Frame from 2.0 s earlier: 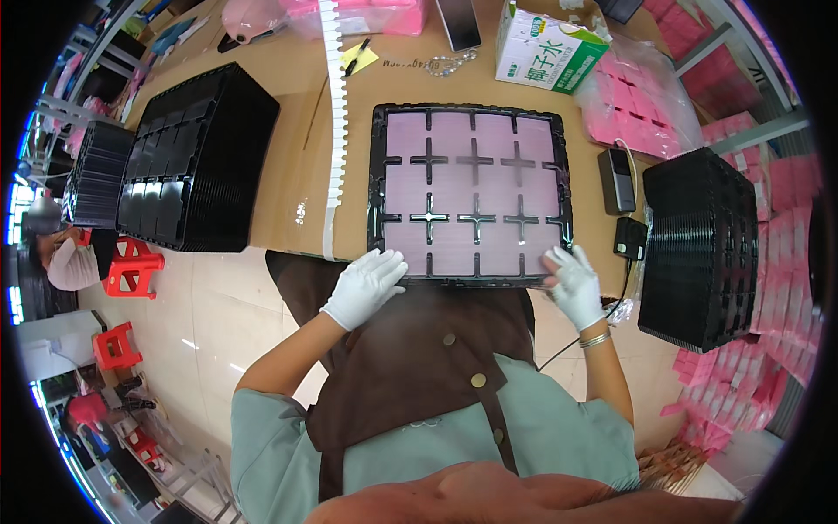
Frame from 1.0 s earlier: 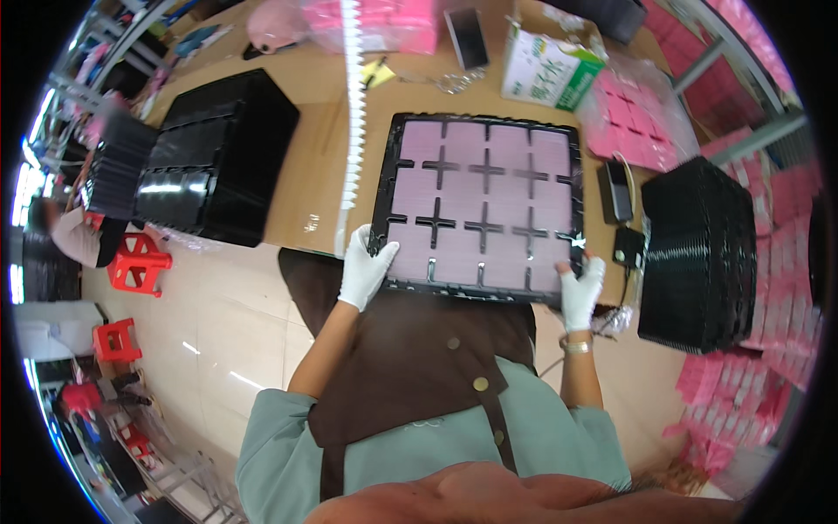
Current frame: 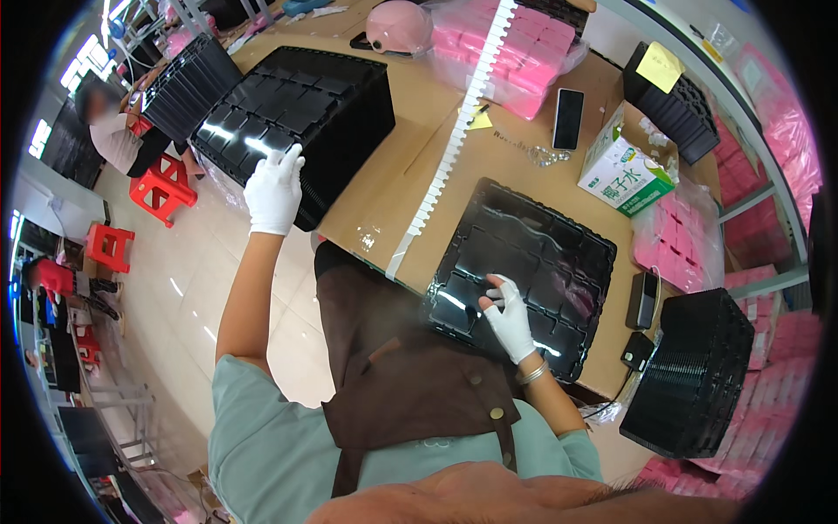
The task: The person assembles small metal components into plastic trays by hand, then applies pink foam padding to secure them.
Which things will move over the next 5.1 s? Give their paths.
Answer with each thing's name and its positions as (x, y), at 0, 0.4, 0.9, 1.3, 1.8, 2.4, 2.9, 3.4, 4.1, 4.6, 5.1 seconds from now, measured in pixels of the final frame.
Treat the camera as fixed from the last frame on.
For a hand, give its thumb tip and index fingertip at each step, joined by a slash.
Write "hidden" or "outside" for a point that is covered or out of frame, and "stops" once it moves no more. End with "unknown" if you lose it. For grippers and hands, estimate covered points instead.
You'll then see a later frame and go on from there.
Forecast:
long white sticker strip: (461, 128) (461, 128) (472, 149) (432, 142) (398, 133) (410, 137) (397, 139) (411, 142) (429, 134) (447, 147) (438, 144)
left hand: (300, 160)/(298, 149) (380, 196)/(375, 177) (417, 267)/(412, 248) (421, 244)/(422, 247) (397, 219)/(403, 219) (410, 231)/(414, 233) (399, 220)/(403, 216) (416, 238)/(419, 236) (415, 227)/(422, 224) (444, 236)/(450, 241) (444, 242)/(446, 248)
right hand: (482, 301)/(488, 279) (472, 294)/(473, 280) (468, 294)/(470, 279) (427, 265)/(429, 260) (499, 208)/(496, 209) (430, 249)/(431, 242) (454, 270)/(460, 266) (442, 284)/(454, 266) (573, 257)/(576, 257) (579, 246)/(598, 235) (455, 268)/(457, 264)

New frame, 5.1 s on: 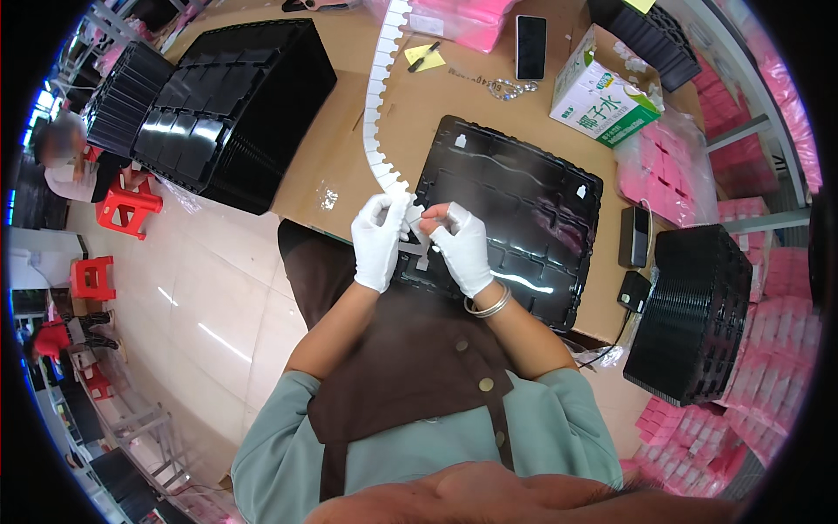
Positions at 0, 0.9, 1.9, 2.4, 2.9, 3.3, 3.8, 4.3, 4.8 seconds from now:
long white sticker strip: (376, 92) (383, 92) (382, 80) (382, 77) (377, 85) (412, 88) (412, 94) (407, 105) (404, 110)
left hand: (405, 200)/(409, 205) (379, 184)/(389, 180) (375, 192)/(386, 197) (379, 190)/(390, 195) (377, 176)/(379, 171) (392, 175)/(388, 161) stops
right hand: (422, 226)/(425, 221) (562, 301)/(564, 300) (587, 190)/(587, 187) (582, 189)/(584, 186) (537, 163)/(531, 160) (470, 145)/(469, 144) (480, 137)/(476, 137) (443, 262)/(437, 262) (444, 267)/(438, 269)

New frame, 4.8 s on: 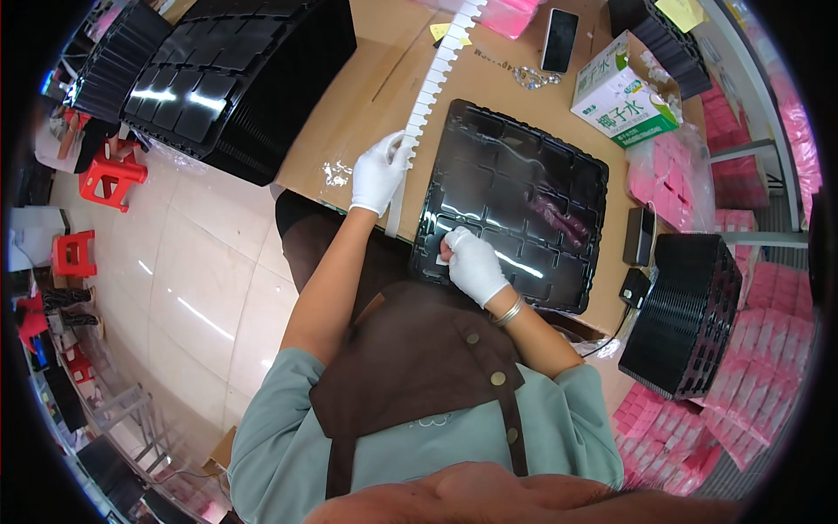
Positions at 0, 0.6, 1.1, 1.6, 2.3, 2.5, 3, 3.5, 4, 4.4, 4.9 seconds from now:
long white sticker strip: (431, 85) (451, 53) (451, 42) (496, 60) stops
pink slotted foam sheet: hidden (679, 181) (680, 175) (709, 177) (546, 217) (538, 221) (525, 209) (515, 212) stops
left hand: (409, 147)/(405, 137) (408, 149)/(407, 137) (402, 149)/(400, 135) (491, 199)/(498, 202) (490, 174)/(488, 174) (480, 173)/(476, 151) (443, 183)/(440, 169) (451, 133)/(430, 165) (445, 141)/(427, 126) (490, 182)/(483, 146) (478, 152)/(465, 122)
right hand: (456, 252)/(450, 253) (665, 77)/(664, 75) (646, 184)/(645, 181) (701, 182)/(693, 187) (580, 268)/(588, 270) (581, 258)/(590, 259) (582, 237)/(591, 235) (579, 246)/(588, 248) (577, 247)/(587, 250) (546, 209)/(565, 181) (535, 208)/(573, 184)

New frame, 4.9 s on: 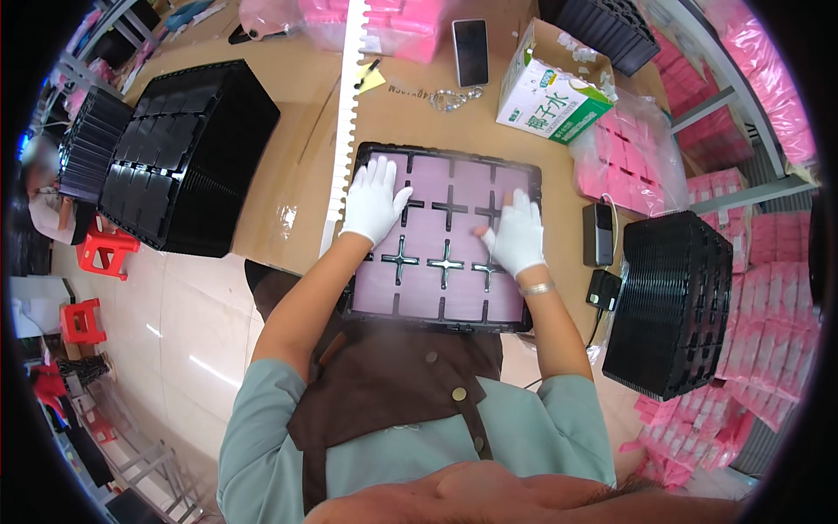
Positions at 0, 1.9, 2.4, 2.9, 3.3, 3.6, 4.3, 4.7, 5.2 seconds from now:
black plastic tray: (441, 236) (454, 229) (136, 142) (125, 151) (157, 155) stops
pink slotted foam sheet: (445, 236) (457, 227) (133, 146) hidden hidden hidden hidden hidden hidden
stack of black plastic trays: (694, 304) (694, 304) (691, 294) (686, 285) (689, 292) (699, 286) (595, 311) (466, 238) (449, 214)
left hand: (406, 188)/(390, 162) (369, 268)/(356, 254) (109, 340)/(92, 326) (146, 206)/(141, 190) (187, 195)/(182, 184) (211, 236)/(201, 217) (481, 253)/(490, 245) (339, 296)/(354, 278) (320, 205)/(316, 194)
right hand: (475, 231)/(514, 196) (524, 293)/(549, 284) (692, 370)/(688, 369) (682, 356)/(674, 352) (691, 365)/(679, 362) (704, 355)/(694, 338) (624, 418)/(627, 395) (561, 317)/(562, 302) (577, 249)/(575, 243)

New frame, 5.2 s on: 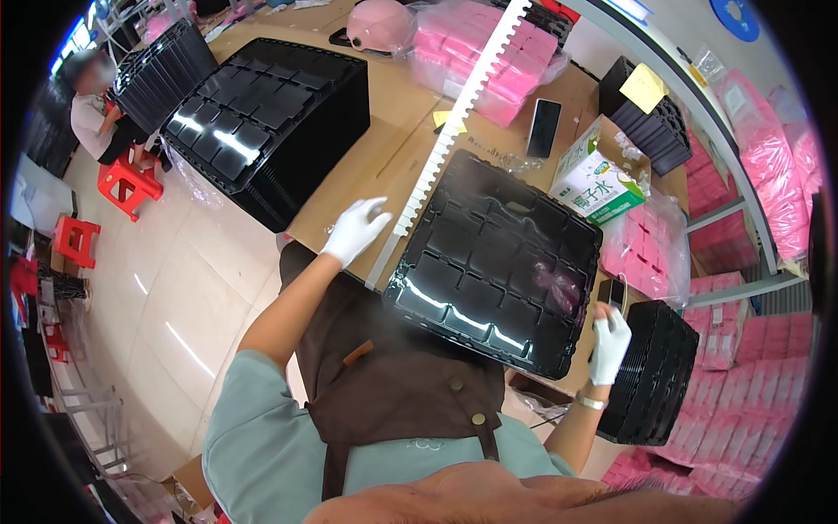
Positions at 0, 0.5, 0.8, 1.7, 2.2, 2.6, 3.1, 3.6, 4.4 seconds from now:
long white sticker strip: (449, 131) (400, 106) (409, 108) (404, 102) (408, 110) (368, 123) (401, 123) (420, 105) (447, 115)
left hand: (383, 219)/(381, 209) (395, 207)/(400, 208) (395, 206)/(401, 209) (369, 197)/(378, 197) (398, 206)/(407, 204) (371, 189)/(382, 190) (393, 208)/(404, 210) (392, 186)/(404, 187) (441, 217)/(445, 220)
right hand: (593, 308)/(592, 304) (410, 228)/(411, 222) (409, 229)/(410, 226) (471, 175)/(477, 166) (416, 237)/(419, 233) (431, 280)/(431, 274) (415, 238)/(419, 226) (497, 239)/(500, 239) (462, 246)/(468, 231)

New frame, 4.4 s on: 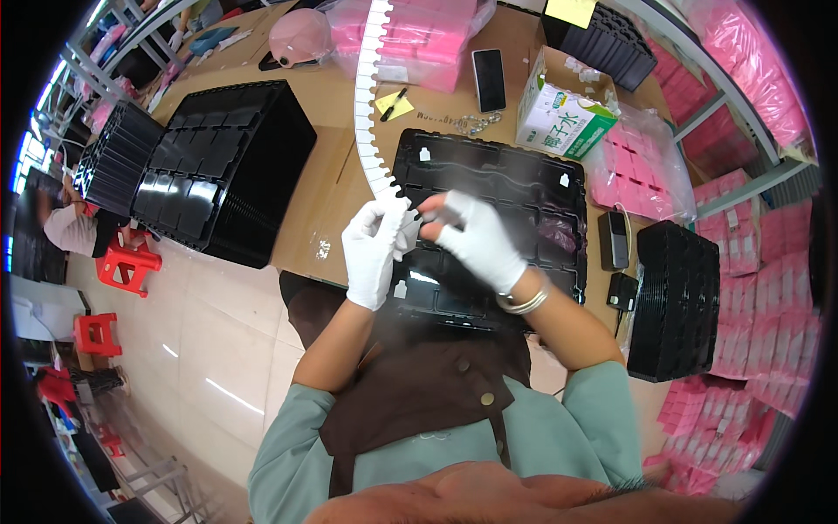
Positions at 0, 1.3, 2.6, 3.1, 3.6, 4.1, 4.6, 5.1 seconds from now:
long white sticker strip: (364, 105) (343, 103) (320, 115) (328, 120) (388, 123) (381, 128) stops
left hand: (396, 206)/(404, 207) (344, 203)/(360, 199) (308, 217)/(324, 218) (305, 226)/(317, 229) (380, 258)/(378, 242) (379, 264)/(389, 252) (379, 262)/(388, 252) (375, 261)/(381, 248)
right hand: (430, 227)/(433, 210) (564, 305)/(565, 303) (580, 217)/(577, 216) (570, 179)/(569, 180) (574, 171)/(572, 172) (436, 147)/(435, 147) (433, 145)/(434, 149) (416, 294)/(411, 292)

